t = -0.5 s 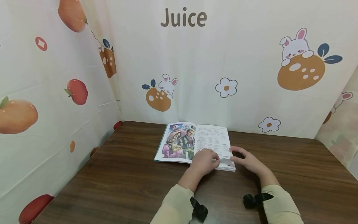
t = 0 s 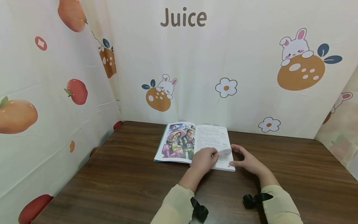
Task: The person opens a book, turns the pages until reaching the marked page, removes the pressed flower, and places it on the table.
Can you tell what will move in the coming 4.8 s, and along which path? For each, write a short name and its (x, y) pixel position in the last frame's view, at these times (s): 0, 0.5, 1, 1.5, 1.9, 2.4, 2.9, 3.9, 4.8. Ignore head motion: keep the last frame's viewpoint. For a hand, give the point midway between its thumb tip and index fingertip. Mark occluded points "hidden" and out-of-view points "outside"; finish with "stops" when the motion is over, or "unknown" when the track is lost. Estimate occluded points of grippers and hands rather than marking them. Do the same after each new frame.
left hand: (219, 156) (217, 147) (211, 142) (196, 132) (182, 129) (172, 132) (159, 143) (184, 149) (206, 158)

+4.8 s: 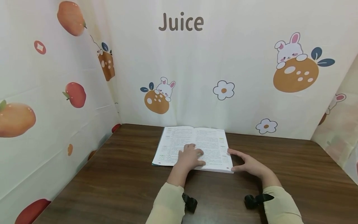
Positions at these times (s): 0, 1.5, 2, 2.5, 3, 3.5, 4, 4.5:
left hand: (205, 160) (209, 150) (194, 137) (180, 132) (164, 138) (158, 151) (170, 148) (194, 155)

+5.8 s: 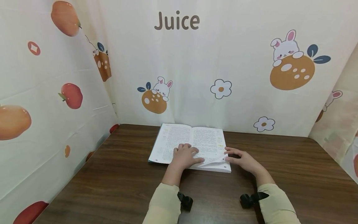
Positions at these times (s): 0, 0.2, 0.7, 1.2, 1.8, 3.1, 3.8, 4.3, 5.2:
left hand: (202, 156) (207, 160) (210, 161) (207, 154) (187, 137) (164, 152) (192, 152) (200, 160) (211, 162)

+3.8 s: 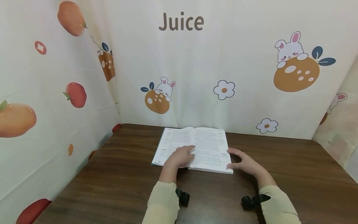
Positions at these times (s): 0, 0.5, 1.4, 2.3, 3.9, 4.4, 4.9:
left hand: (194, 153) (203, 160) (213, 163) (200, 136) (159, 155) (186, 150) (190, 153)

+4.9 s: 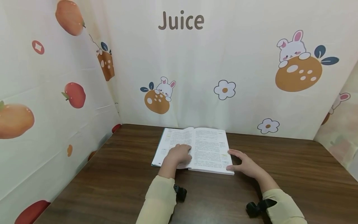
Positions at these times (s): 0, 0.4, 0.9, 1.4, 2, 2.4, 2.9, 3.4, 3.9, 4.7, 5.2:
left hand: (190, 153) (191, 153) (193, 151) (215, 163) (216, 161) (213, 148) (199, 133) (185, 129) (166, 138) (159, 155) (188, 153)

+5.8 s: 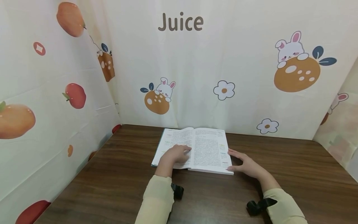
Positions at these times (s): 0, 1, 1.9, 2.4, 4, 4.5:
left hand: (190, 154) (192, 157) (214, 166) (212, 159) (167, 134) (160, 151)
right hand: (229, 161) (230, 162) (228, 159) (232, 153) unknown

